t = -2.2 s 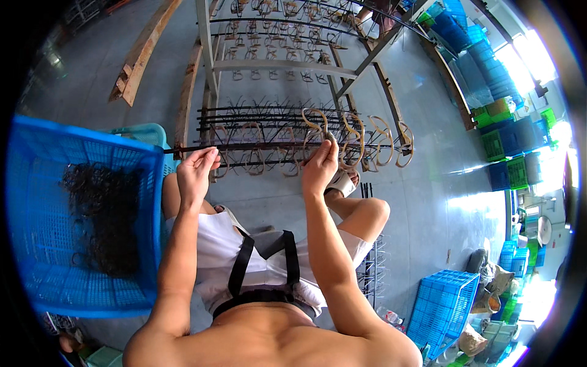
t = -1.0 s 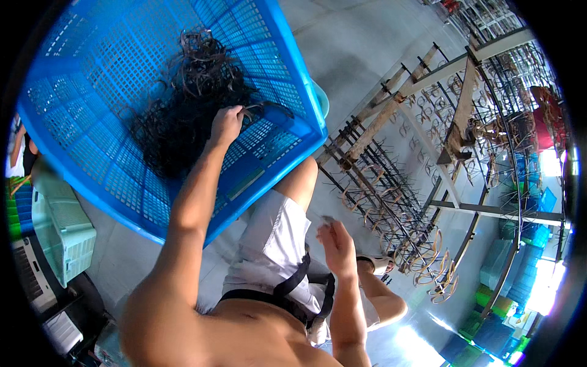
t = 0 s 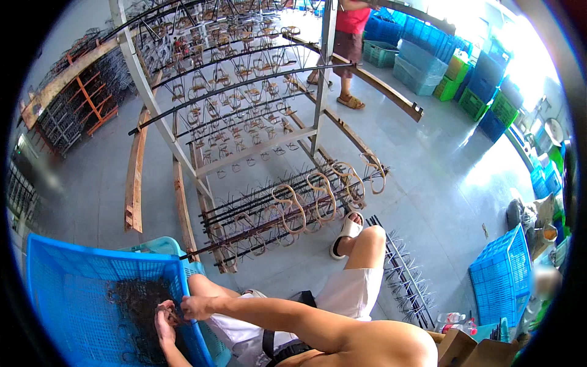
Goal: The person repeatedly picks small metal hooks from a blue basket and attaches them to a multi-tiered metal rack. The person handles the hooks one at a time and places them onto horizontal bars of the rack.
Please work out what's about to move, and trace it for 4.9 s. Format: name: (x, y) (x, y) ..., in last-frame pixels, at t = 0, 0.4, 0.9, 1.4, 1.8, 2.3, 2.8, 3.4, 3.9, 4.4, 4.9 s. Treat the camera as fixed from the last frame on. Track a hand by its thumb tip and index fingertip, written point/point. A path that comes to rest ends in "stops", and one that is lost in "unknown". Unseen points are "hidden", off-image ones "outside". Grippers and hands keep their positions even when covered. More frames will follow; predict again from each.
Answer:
brown eyeglass frame: (179, 310) (178, 308) (258, 233) (253, 225) (250, 221) (253, 225) (251, 227) (256, 226) stops
brown eyeglass frame: (168, 314) (156, 322) (191, 319) (193, 259) (193, 261) (205, 260) (204, 264) (216, 291) (231, 233) (227, 234) (223, 236)
black pronged hanging rod: (289, 217) (289, 217) (289, 217) (284, 217) (290, 209) (277, 224) (271, 224) (263, 226) (263, 226) (261, 226) (258, 226)
left hand: (160, 305)/(169, 302) (146, 313)/(155, 311) (162, 305)/(171, 293) (205, 256)/(198, 249) (197, 253)/(194, 250) (213, 253)/(208, 247) (215, 253)/(211, 251) (189, 280)/(206, 267) (216, 254)/(212, 248) (221, 253)/(219, 249) (219, 257)/(218, 250)
right hand: (187, 315)/(187, 312) (189, 295)/(193, 302) (271, 241)/(268, 237) (264, 230)/(261, 233) (259, 229)/(257, 226) (264, 232)/(261, 225) (260, 232)/(260, 223) (242, 283)/(241, 268) (237, 242)/(237, 234) (236, 242)/(234, 235) (230, 248)/(228, 238)

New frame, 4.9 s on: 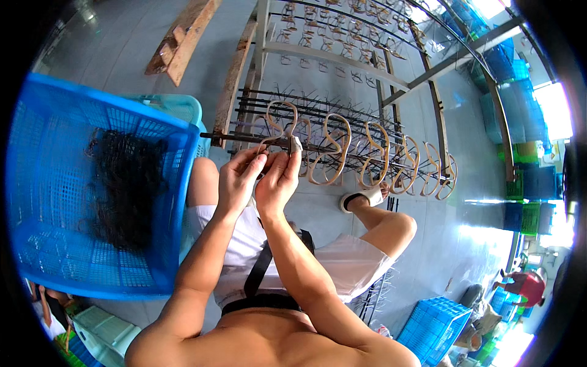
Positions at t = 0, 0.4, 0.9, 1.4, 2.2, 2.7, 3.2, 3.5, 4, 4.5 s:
brown eyeglass frame: (374, 156) (374, 156) (374, 156) (357, 155) hidden hidden (374, 56) (374, 56) (374, 56) hidden
brown eyeglass frame: (330, 150) (330, 150) (330, 150) (308, 150) hidden hidden (335, 44) (335, 44) (335, 44) hidden
brown eyeglass frame: (280, 135) (273, 137) (277, 137) (251, 140) hidden hidden (298, 35) (298, 35) (298, 35) hidden
black pronged hanging rod: (332, 150) (328, 152) (340, 156) (351, 159) (357, 63) (356, 68) stops
black pronged hanging rod: outside outside outside outside outside outside (391, 7) (437, 25) (360, 173) (332, 146)
left hand: (261, 158)/(263, 148) (253, 154)/(263, 151) (261, 147)/(261, 149) (219, 146)/(221, 135) (268, 43)/(269, 35) outside outside outside (251, 158)/(262, 164) (242, 124)/(251, 128)
right hand: (282, 154)/(286, 140) (276, 153)/(279, 140) (278, 188)/(300, 161) (435, 179)/(438, 169) (454, 124)/(460, 116) (471, 119)/(469, 110) (485, 71)/(467, 65) (521, 121)/(519, 119) (446, 170)/(444, 171) (427, 184)/(423, 186)

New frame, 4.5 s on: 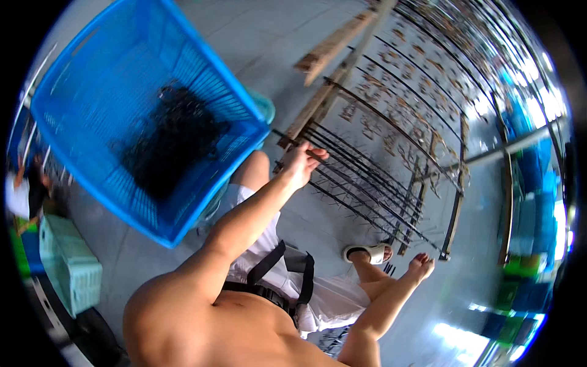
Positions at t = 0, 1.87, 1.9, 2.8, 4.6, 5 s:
black pronged hanging rod: (367, 193) (363, 197) (363, 197) (363, 197) (363, 197) (375, 210)
brown eyeglass frame: hidden (343, 184) (363, 195) (452, 240) (452, 239) (442, 243)
brown eyeglass frame: hidden (279, 208) (283, 211) (286, 186) (315, 164) (324, 155)
left hand: (307, 142)/(313, 148) (269, 200)/(274, 194) (272, 202)/(277, 199) (276, 199)/(280, 196) (319, 158)/(322, 163) (318, 156)/(316, 159)
right hand: (433, 259)/(429, 260) (359, 196)/(350, 194) (376, 203)/(365, 202) (453, 251)/(452, 247) (448, 257)/(450, 252) (446, 253)/(445, 249)

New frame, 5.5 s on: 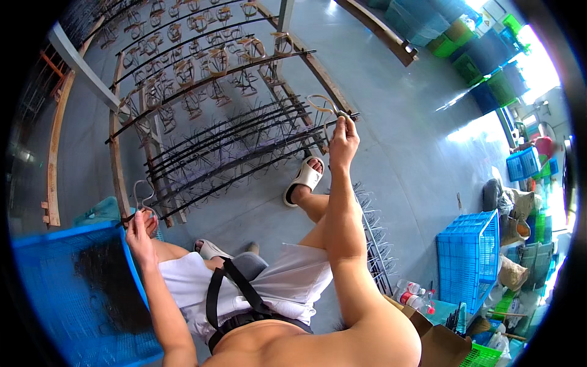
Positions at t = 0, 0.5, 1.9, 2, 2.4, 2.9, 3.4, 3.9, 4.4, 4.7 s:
black pronged hanging rod: (243, 160) (249, 147) (247, 146) (243, 146) (237, 160) stops
brown eyeglass frame: (327, 117) (349, 128) (325, 120) stops
brown eyeglass frame: (144, 202) (149, 221) (283, 128) (277, 127) (281, 131) (302, 129) (300, 126) (297, 128) (283, 133) (290, 130)
left hand: (136, 213)/(144, 210) (130, 218)/(137, 211) (134, 202)/(137, 194) (133, 202)/(137, 194) (137, 212)/(140, 208) stops
right hand: (341, 118)/(337, 117) (340, 126)/(340, 126) (287, 132)/(287, 127) (281, 134)/(279, 130) (296, 139)/(291, 134) (318, 136)/(310, 134) (317, 134)/(307, 136) (316, 134)/(306, 133) (297, 142)/(294, 132) (303, 136)/(301, 129)

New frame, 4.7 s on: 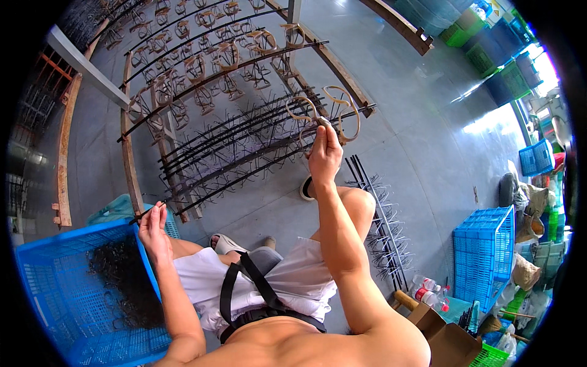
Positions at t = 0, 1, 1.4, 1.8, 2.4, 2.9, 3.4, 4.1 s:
black pronged hanging rod: (252, 156) (238, 157) (238, 157) (238, 157) (238, 157) (238, 157) (245, 159) (238, 156)
brown eyeglass frame: hidden hidden hidden hidden (137, 276) (327, 159) (277, 132) (307, 131)
brown eyeglass frame: hidden hidden hidden hidden (124, 266) (146, 283) (176, 245) (186, 201)
brown eyeglass frame: hidden hidden hidden hidden (126, 269) (126, 266) (157, 239) (178, 191)
left hand: (153, 209)/(156, 205) (133, 262)/(129, 262) (137, 244)/(135, 254) (146, 250)/(149, 253) (144, 278)/(134, 272) (120, 271)/(127, 269) (139, 213)/(144, 204) (172, 190)/(173, 183)
right hand: (319, 129)/(317, 122) (309, 170)/(313, 163) (222, 251)/(221, 242) (171, 267)/(172, 261) (144, 258)/(148, 261) (348, 151)/(343, 148) (290, 137)/(288, 133) (312, 122)/(317, 113)

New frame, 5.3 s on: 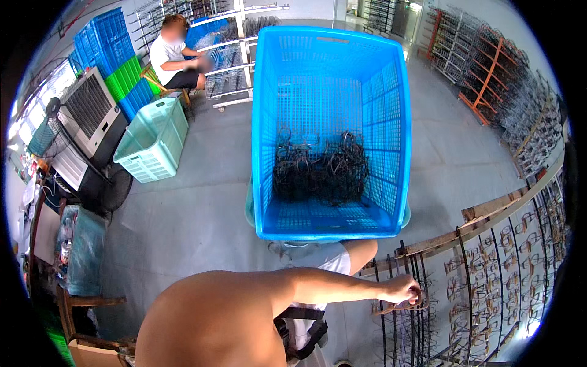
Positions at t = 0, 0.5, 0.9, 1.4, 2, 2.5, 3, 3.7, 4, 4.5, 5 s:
black pronged hanging rod: (411, 317) (410, 316) (406, 316) (401, 339) (419, 343) (419, 343) (419, 343) (413, 342) (412, 339) (410, 333) (410, 333)
brown eyeglass frame: (399, 305) (401, 303) (395, 302) (380, 293) (391, 322) (414, 342) (423, 355) (425, 351) (422, 346) (427, 352) (427, 352)
brown eyeglass frame: (411, 300) (414, 299) (409, 298) (389, 284) (405, 298) (399, 315) (403, 269) (411, 265) (410, 267) (374, 312) (418, 334)
left hand: (415, 295)/(414, 300) (420, 296)/(419, 295) (414, 295)/(413, 299) (399, 285)/(401, 288) (406, 289)/(411, 301) (391, 319)/(404, 313) (397, 277)/(396, 274) (414, 279)/(411, 280) (412, 283)/(411, 284) (353, 318)/(355, 309) (390, 241)/(389, 237)
right hand: outside outside outside outside (385, 333)/(397, 325) (402, 359)/(400, 350) (417, 362)/(416, 358) (420, 360)/(422, 354) (414, 353)/(420, 350) (400, 341)/(417, 344) (411, 341)/(418, 340)

